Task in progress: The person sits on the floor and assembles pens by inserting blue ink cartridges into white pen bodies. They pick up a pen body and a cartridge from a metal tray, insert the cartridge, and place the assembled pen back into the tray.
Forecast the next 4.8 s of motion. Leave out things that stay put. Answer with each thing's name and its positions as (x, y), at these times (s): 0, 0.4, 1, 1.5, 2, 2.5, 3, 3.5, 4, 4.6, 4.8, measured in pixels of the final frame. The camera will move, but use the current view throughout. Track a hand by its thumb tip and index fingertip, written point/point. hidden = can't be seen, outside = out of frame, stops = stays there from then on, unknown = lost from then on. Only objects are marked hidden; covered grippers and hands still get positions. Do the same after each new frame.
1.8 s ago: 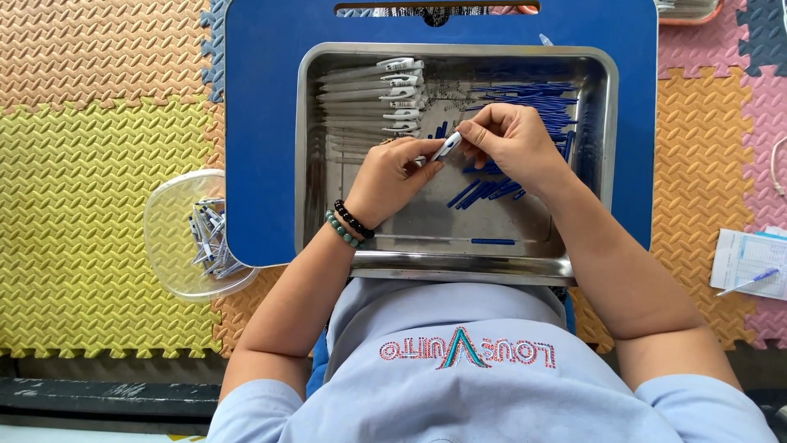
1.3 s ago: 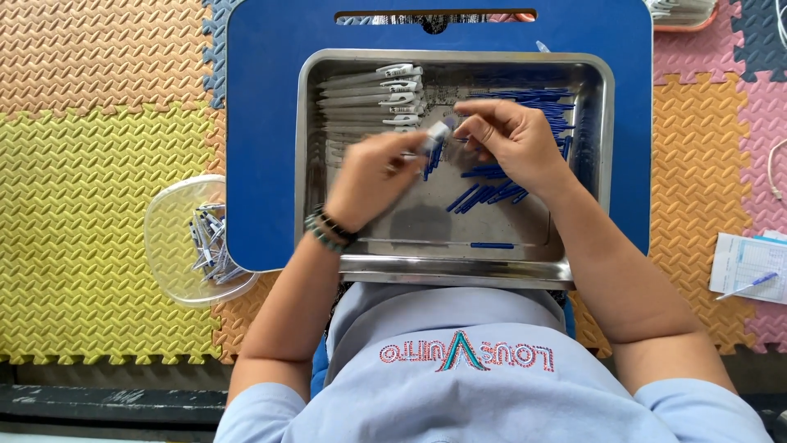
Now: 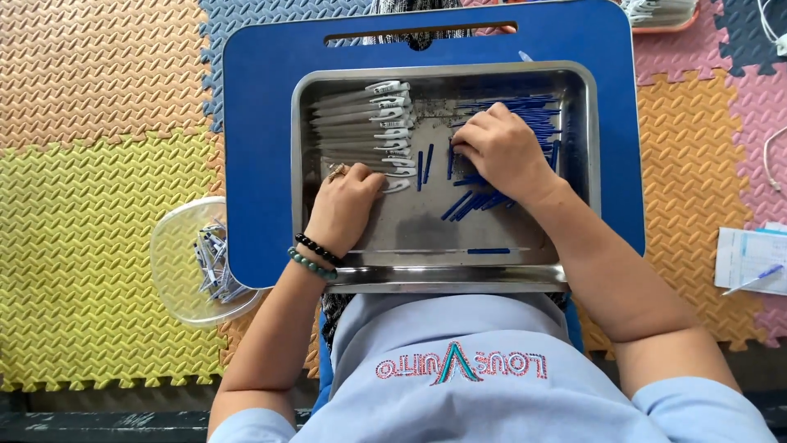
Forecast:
white pen body: (376, 187) (418, 161) (414, 180) (420, 184) (421, 190) (421, 191) (423, 192) (421, 184) (413, 171) (413, 177) (416, 183)
left hand: (380, 191)/(381, 182) (418, 160)/(422, 134) (414, 174)/(421, 142) (422, 180)/(429, 149) (426, 184)/(436, 155) (428, 183)/(437, 154) (430, 183)/(440, 156) (424, 175)/(433, 150) (408, 157)/(410, 126) (415, 168)/(417, 139) (419, 174)/(423, 147)
right hand: (451, 150)/(456, 144) (452, 159)/(456, 158) (447, 146)/(450, 141) (449, 138)/(452, 126) (443, 147)/(445, 144) (450, 149)/(447, 129) (447, 152)/(447, 129) (474, 129)/(472, 116) (505, 152)/(510, 144) (502, 152)/(510, 143) (496, 139)/(501, 134)

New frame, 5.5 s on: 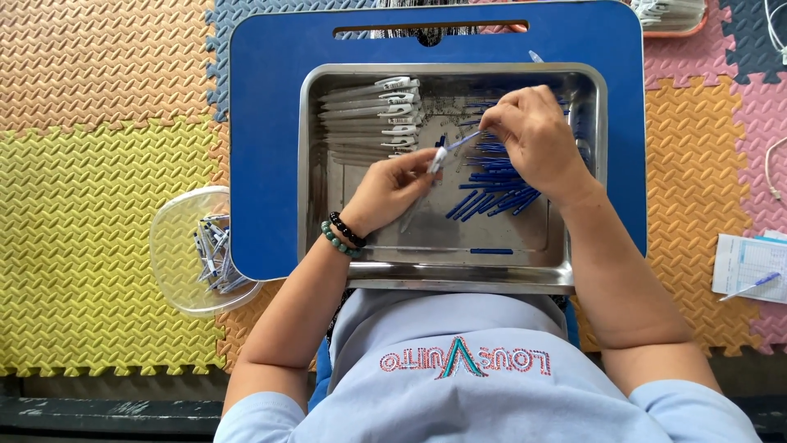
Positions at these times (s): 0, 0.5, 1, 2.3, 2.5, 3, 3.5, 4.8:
white pen body: (425, 185) (424, 166) (407, 147) (431, 183) (429, 182) (427, 176) (427, 182) (437, 162)
blue pen plunger: hidden hidden (462, 177) (460, 122) (457, 123) (451, 133) (454, 142) (470, 119)
left hand: (430, 179)/(441, 153) (423, 164)/(426, 119) (404, 145)/(392, 96) (432, 179)/(445, 154) (430, 177)/(445, 150) (432, 169)/(440, 139) (431, 173)/(444, 148) (429, 172)/(439, 156)
right hand: (488, 121)/(484, 123) (476, 188)/(478, 151) (470, 192)/(471, 184) (459, 123)/(468, 100) (457, 128)/(459, 101) (454, 137)/(460, 124) (460, 137)/(458, 132) (477, 105)/(474, 107)

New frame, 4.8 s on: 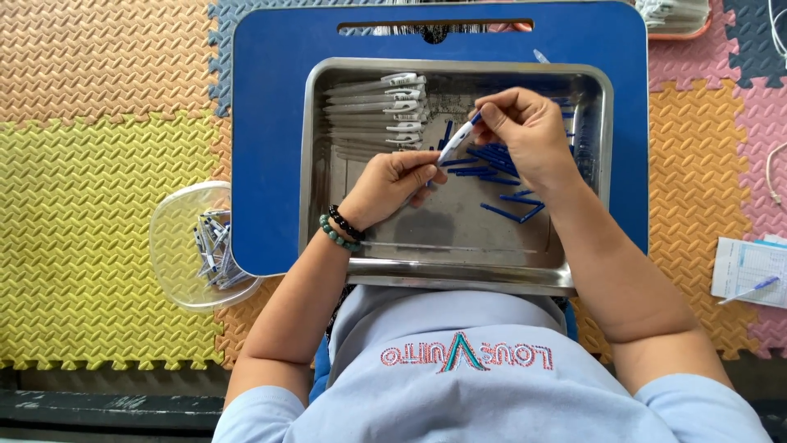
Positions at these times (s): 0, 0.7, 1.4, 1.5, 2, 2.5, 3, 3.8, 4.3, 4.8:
white pen body: hidden hidden hidden hidden (381, 160) (388, 163) (390, 167) (445, 176) (443, 177) (439, 181)
left hand: (433, 170)/(442, 154) (434, 168)/(443, 158) (420, 162)/(429, 147) (379, 151)/(384, 131) (214, 213)/(200, 197) (391, 175)/(395, 164) (394, 170)/(397, 160) (447, 174)/(457, 147) (445, 180)/(453, 136) (438, 177)/(449, 128)
right hand: (482, 104)/(479, 106) (473, 116)/(468, 118) (473, 111)/(467, 113) (466, 128)/(468, 127) (465, 152)/(472, 145) (473, 143)/(468, 131) (463, 143)/(460, 133) (470, 116)/(478, 107) (476, 119)/(482, 113) (453, 131)/(461, 122)

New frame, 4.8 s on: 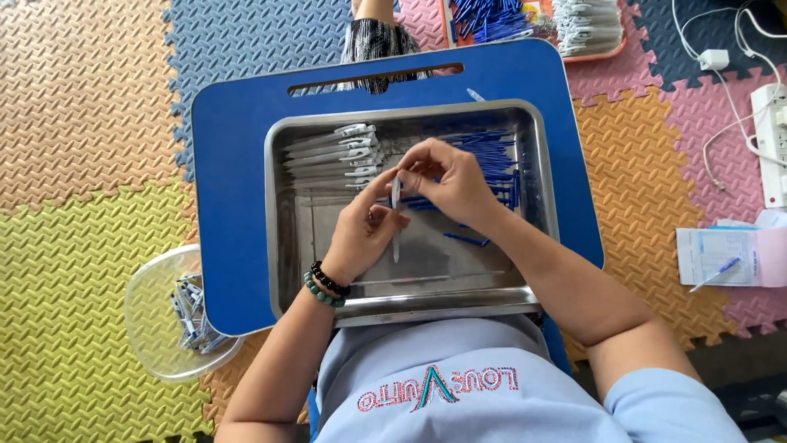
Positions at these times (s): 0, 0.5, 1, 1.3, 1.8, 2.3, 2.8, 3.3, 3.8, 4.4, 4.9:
white pen body: (396, 217) (397, 220) (390, 212) (386, 210) (386, 216) (390, 221) (385, 217) (383, 206) (398, 219) (398, 218) (395, 212)
thin blue ink cartridge: hidden hidden hidden hidden (467, 149) (409, 181) hidden hidden hidden hidden hidden
blue pen plunger: hidden hidden hidden hidden hidden hidden hidden (415, 201) (417, 158) (413, 174) hidden
left hand: (393, 214)/(394, 168) (397, 216)/(398, 173) (386, 210)/(383, 162) (382, 211)/(379, 163) (385, 206)/(382, 165) (396, 214)/(402, 184) (389, 208)/(385, 165) (385, 204)/(376, 163) (400, 220)/(406, 188) stops
right hand: (396, 172)/(401, 163) (397, 174)/(406, 165) (425, 153)/(427, 150) (465, 159)/(463, 154) (465, 151)/(467, 146) (413, 170)/(410, 171) (418, 163)/(411, 143) (417, 200)/(422, 192) (417, 162)/(418, 137) (415, 163)/(413, 156) (410, 165)/(410, 165)

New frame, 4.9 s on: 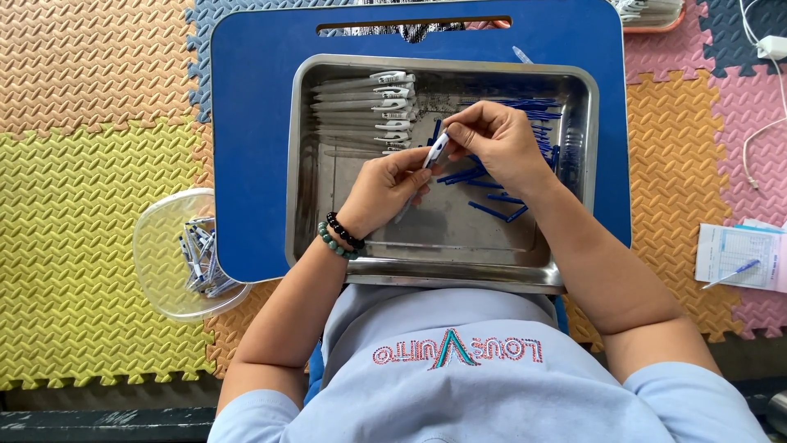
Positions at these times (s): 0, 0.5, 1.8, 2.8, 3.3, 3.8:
white pen body: (423, 174) (431, 156) hidden hidden hidden hidden
white pen body: hidden hidden (373, 154) (427, 170) (422, 163) (416, 165)
left hand: (429, 172)/(436, 152) (423, 168)/(430, 158) (362, 157)/(362, 150) (428, 182)/(427, 163) (422, 176)/(423, 158) (419, 173)/(418, 157)
right hand: (450, 123)/(448, 123) (465, 108)/(460, 113) (455, 127)/(448, 122) (453, 118)/(460, 113) (467, 120)/(466, 118) (503, 134)/(503, 130)

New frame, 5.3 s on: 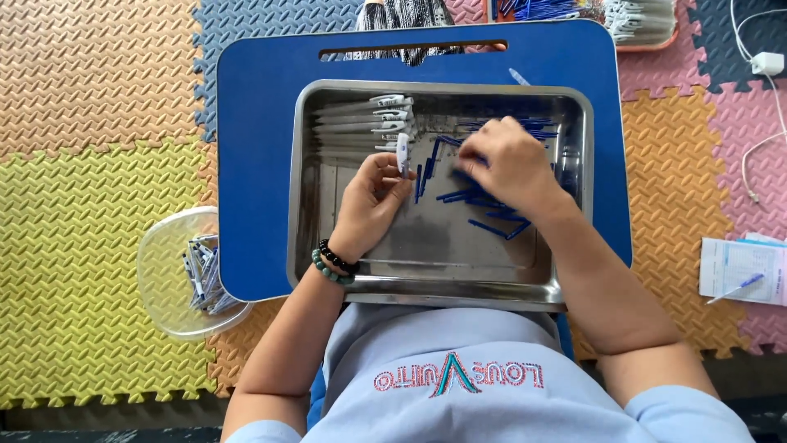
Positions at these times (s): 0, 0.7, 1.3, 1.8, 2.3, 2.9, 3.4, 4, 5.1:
white pen body: (403, 175) (421, 194) (421, 188) (422, 186) (423, 185) hidden hidden hidden hidden
white pen body: hidden hidden hidden hidden hidden (370, 162) (369, 161) (427, 187) (410, 181)
left hand: (411, 182)/(410, 162) (423, 201)/(424, 180) (422, 194)/(427, 176) (420, 190)/(427, 174) (420, 194)/(426, 175) (188, 226)/(178, 214) (357, 161)/(361, 146) (422, 198)/(427, 186) (408, 194)/(412, 179)
right hand: (457, 162)/(463, 155) (463, 130)/(466, 109) (464, 128)/(464, 124) (454, 135)/(452, 142) (451, 139)/(448, 147) (438, 168)/(439, 166) (438, 159)/(440, 153) (453, 134)/(459, 128) (479, 151)/(483, 144)

